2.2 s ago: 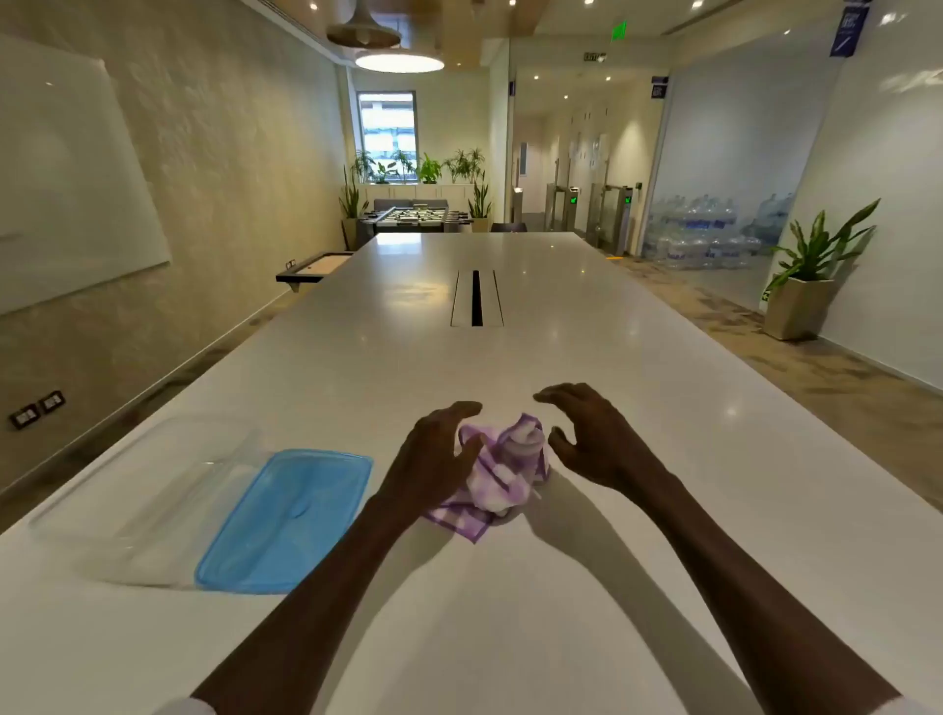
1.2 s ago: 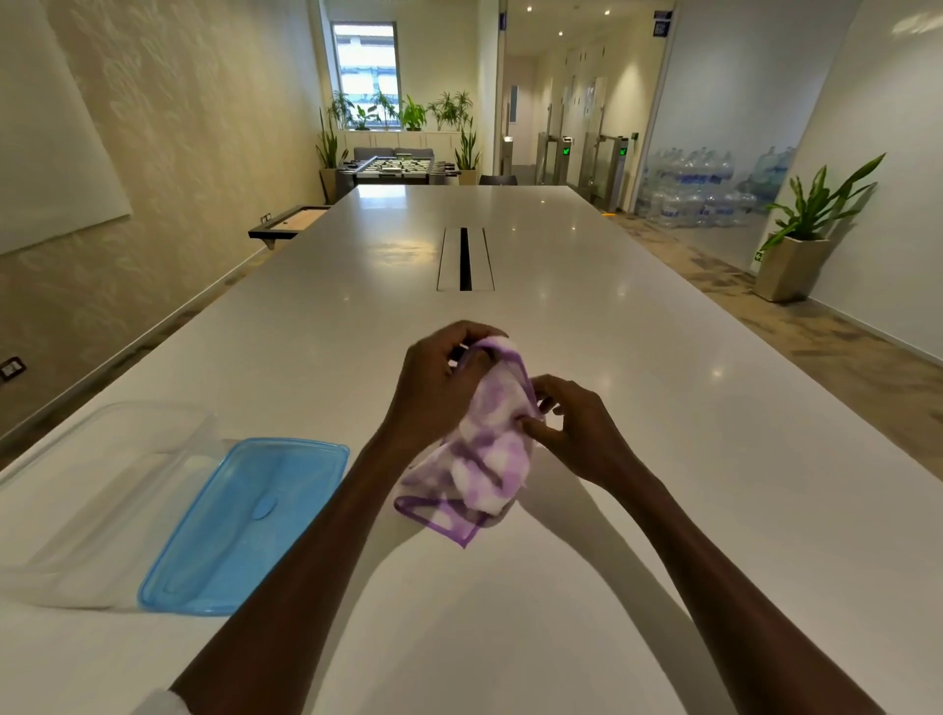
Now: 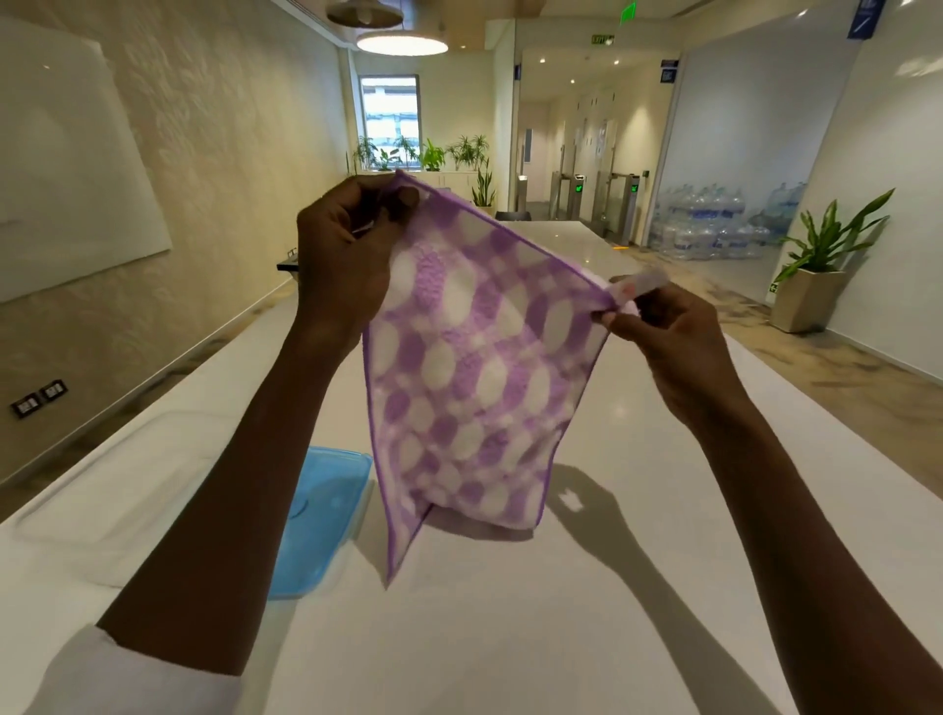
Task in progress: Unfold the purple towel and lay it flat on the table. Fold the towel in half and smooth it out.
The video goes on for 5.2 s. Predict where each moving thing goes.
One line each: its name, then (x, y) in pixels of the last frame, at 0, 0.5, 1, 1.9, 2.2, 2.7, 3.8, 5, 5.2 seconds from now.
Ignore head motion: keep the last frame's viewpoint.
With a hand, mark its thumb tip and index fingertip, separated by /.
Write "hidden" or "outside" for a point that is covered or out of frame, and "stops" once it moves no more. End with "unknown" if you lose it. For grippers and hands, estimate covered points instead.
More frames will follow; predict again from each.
purple and white patterned towel: (474, 369) (481, 344) (476, 393) (468, 449) (469, 442) (469, 442) (489, 485) (500, 474) (500, 482)
left hand: (411, 189)/(410, 181) (373, 158)/(371, 157) (394, 237)/(394, 240) (424, 374)/(404, 370) (449, 414)/(437, 407) (478, 467)/(463, 452) (403, 550)/(410, 539) (418, 400)/(420, 405) (417, 414)/(418, 422)
right hand: (602, 320)/(605, 289) (655, 174)/(646, 185) (574, 262)/(566, 257) (524, 389)/(533, 370) (527, 425)/(554, 425) (537, 511)/(531, 473) (602, 568)/(588, 557) (578, 408)/(568, 412) (571, 418)/(567, 425)

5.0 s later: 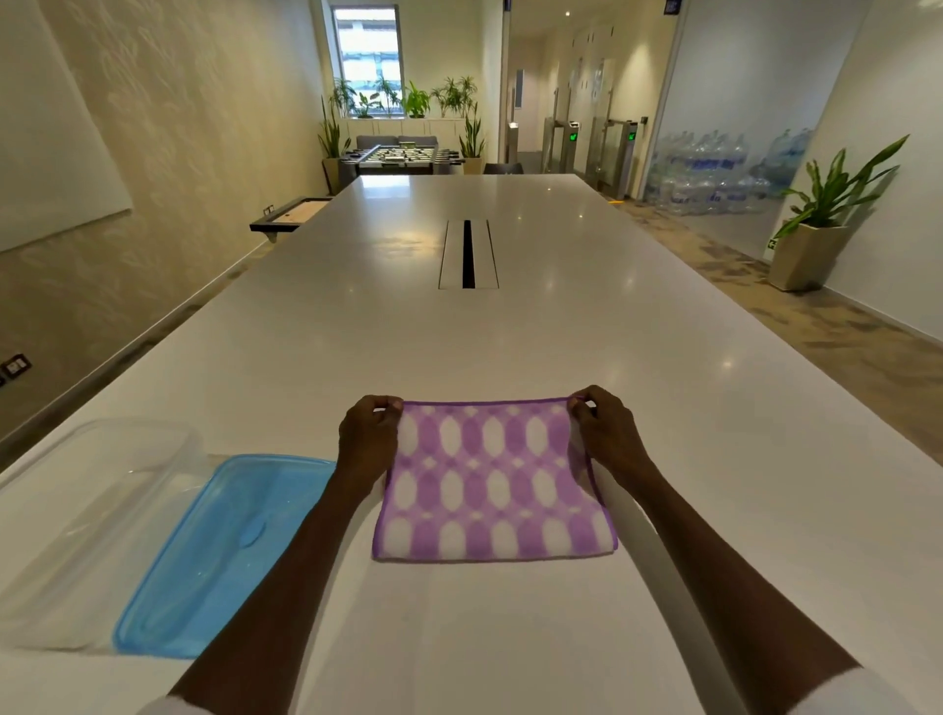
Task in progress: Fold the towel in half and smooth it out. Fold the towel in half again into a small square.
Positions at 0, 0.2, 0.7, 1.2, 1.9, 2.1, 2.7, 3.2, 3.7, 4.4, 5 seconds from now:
purple and white patterned towel: (491, 479) (491, 486) (490, 488) (493, 486) (487, 486) (487, 486) (496, 494) (488, 494) (461, 478) (453, 484) (452, 488)
left hand: (394, 400)/(397, 404) (395, 414)/(397, 420) (408, 413)/(403, 418) (461, 449)/(444, 421) (486, 477)/(462, 434) (491, 490)/(466, 445) (505, 494)/(474, 451) (489, 414)/(516, 445) (436, 413)/(433, 414) (419, 418)/(417, 422) (415, 425)/(408, 421)
right hand: (580, 404)/(568, 408) (571, 414)/(567, 420) (571, 421)/(574, 424) (519, 446)/(532, 412) (506, 499)/(524, 449) (513, 500)/(538, 457) (570, 525)/(594, 522) (503, 484)/(497, 457) (430, 523)/(430, 525) (407, 569)/(412, 561) (395, 585)/(405, 576)

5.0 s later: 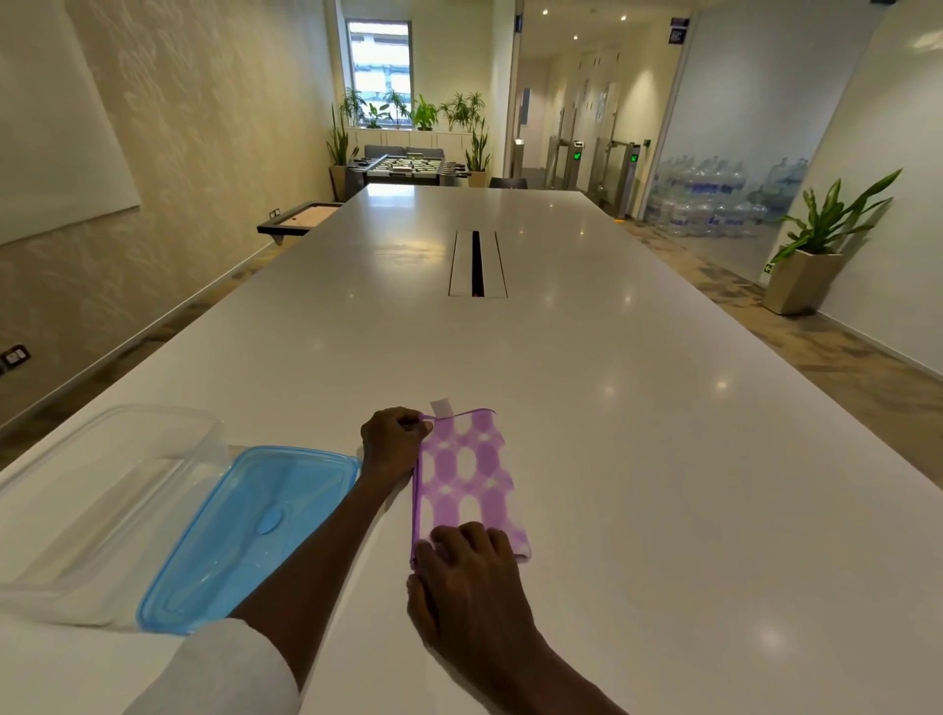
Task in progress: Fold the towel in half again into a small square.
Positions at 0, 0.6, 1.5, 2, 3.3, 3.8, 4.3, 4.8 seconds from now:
purple and white patterned towel: (467, 484) (458, 486) (467, 492) (461, 504) (473, 529) (476, 512) (466, 498) (464, 501)
left hand: (429, 424)/(422, 419) (447, 417)/(438, 436) (488, 453)/(491, 418) (493, 457)/(493, 414) (476, 465)/(505, 488) (457, 509)/(465, 501) (426, 455)/(432, 468) (420, 458)/(409, 485)
right hand: (413, 574)/(421, 566) (452, 520)/(472, 467) (429, 537)/(459, 468) (492, 580)/(469, 512) (527, 506)/(521, 513) (523, 469)/(515, 469) (504, 449)/(503, 455) (502, 451)/(502, 463)

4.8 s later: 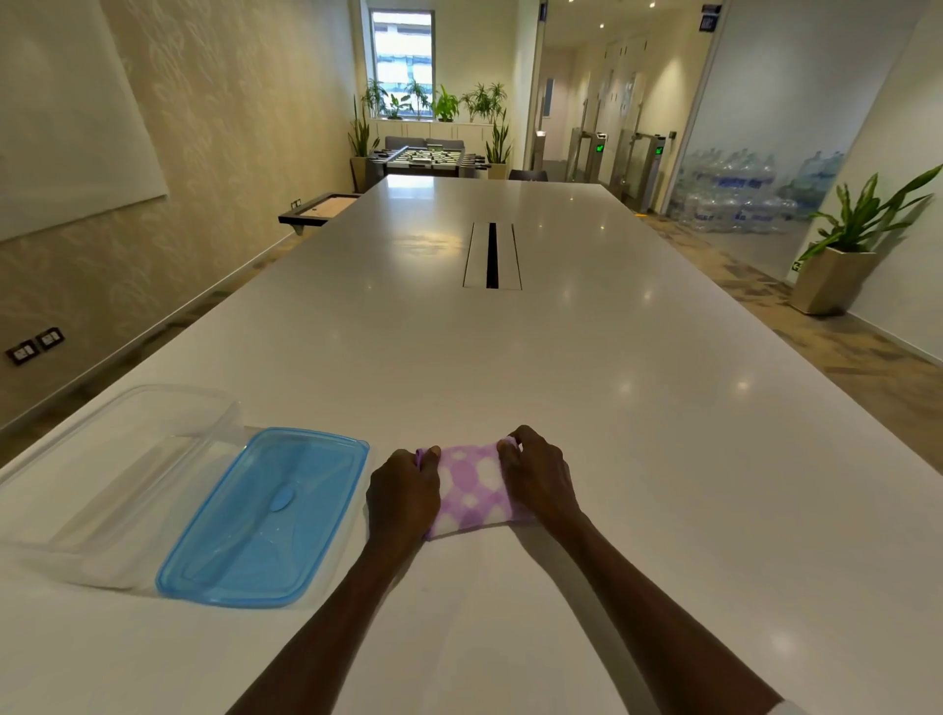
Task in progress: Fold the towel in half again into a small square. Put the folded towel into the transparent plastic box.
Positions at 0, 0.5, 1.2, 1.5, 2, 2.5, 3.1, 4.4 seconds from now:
purple and white patterned towel: (470, 488) (469, 489) (473, 486) (473, 486) (488, 502) (496, 504) (496, 471) (132, 442)
left hand: (428, 444)/(417, 471) (438, 446)/(404, 445) (470, 473)/(454, 437) (471, 482)/(450, 443) (467, 475)/(455, 436) (467, 476)/(400, 446) (457, 448)/(444, 448) (116, 407)/(101, 408)
right hand: (509, 441)/(509, 452) (507, 437)/(510, 428) (483, 475)/(482, 437) (482, 479)/(476, 441) (472, 483)/(487, 449) (491, 488)/(507, 485) (524, 441)/(519, 470) (174, 417)/(173, 409)

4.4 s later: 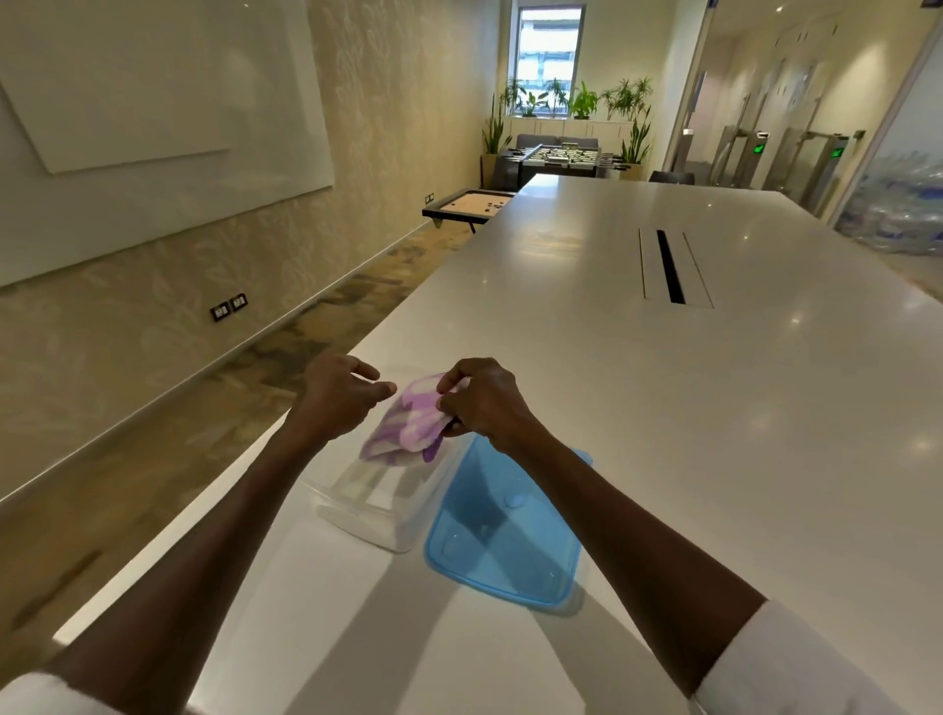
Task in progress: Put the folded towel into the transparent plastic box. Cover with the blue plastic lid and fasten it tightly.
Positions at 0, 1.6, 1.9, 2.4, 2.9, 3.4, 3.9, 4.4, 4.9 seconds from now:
purple and white patterned towel: (413, 422) (398, 455) stops
blue plastic lid: (508, 519) (508, 519) (508, 519) (520, 515) (559, 489) (572, 377) (467, 363) (409, 395) (394, 416)
left hand: (396, 387)/(379, 384) (409, 397)/(417, 390) (503, 410)/(508, 398) (535, 487)/(517, 456) (528, 448)/(523, 433) (477, 347)/(509, 384) (419, 355)/(432, 359) (353, 380)/(367, 373) (340, 391)/(349, 389)
right hand: (445, 404)/(443, 396) (453, 392)/(435, 393) (549, 409)/(550, 412) (566, 490)/(596, 485) (616, 472)/(628, 472) (636, 346)/(631, 336) (561, 398)/(528, 372) (459, 408)/(490, 388) (437, 425)/(469, 404)

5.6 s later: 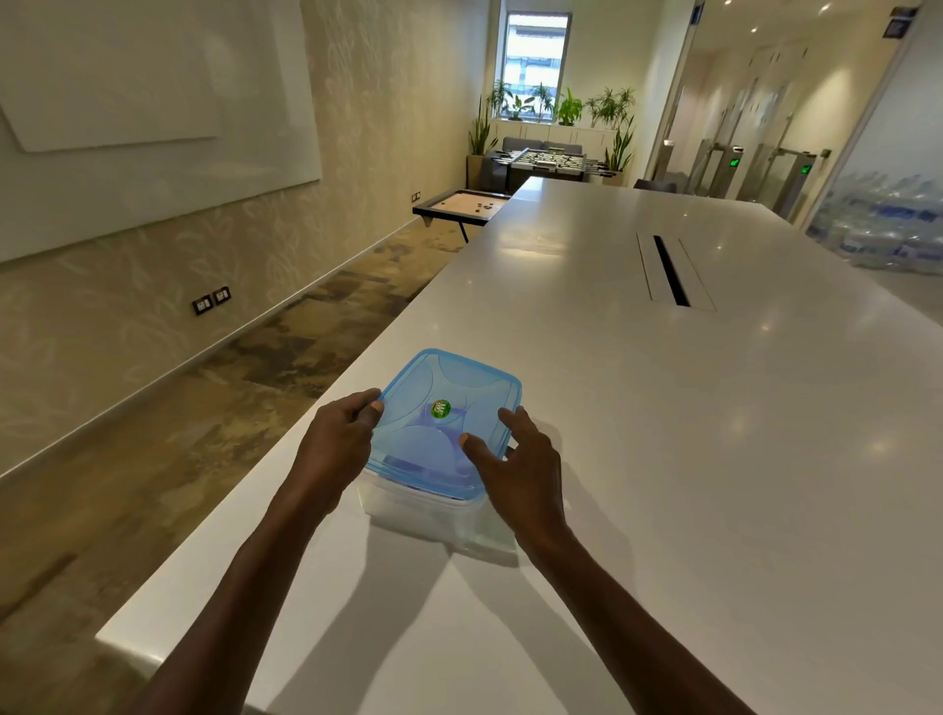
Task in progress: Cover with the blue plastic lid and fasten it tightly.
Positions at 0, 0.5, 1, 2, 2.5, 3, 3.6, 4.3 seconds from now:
left hand: (377, 395)/(382, 387) (366, 408)/(383, 399) (360, 419)/(383, 417) (396, 383)/(407, 397) (426, 349)/(410, 364) (422, 353)/(411, 369) stops
right hand: (462, 432)/(501, 407) (415, 486)/(481, 403) (427, 520)/(424, 451) (431, 510)/(423, 462) (431, 507)/(423, 458) (423, 519)/(421, 456) (507, 379)/(521, 409) (503, 375)/(511, 403)

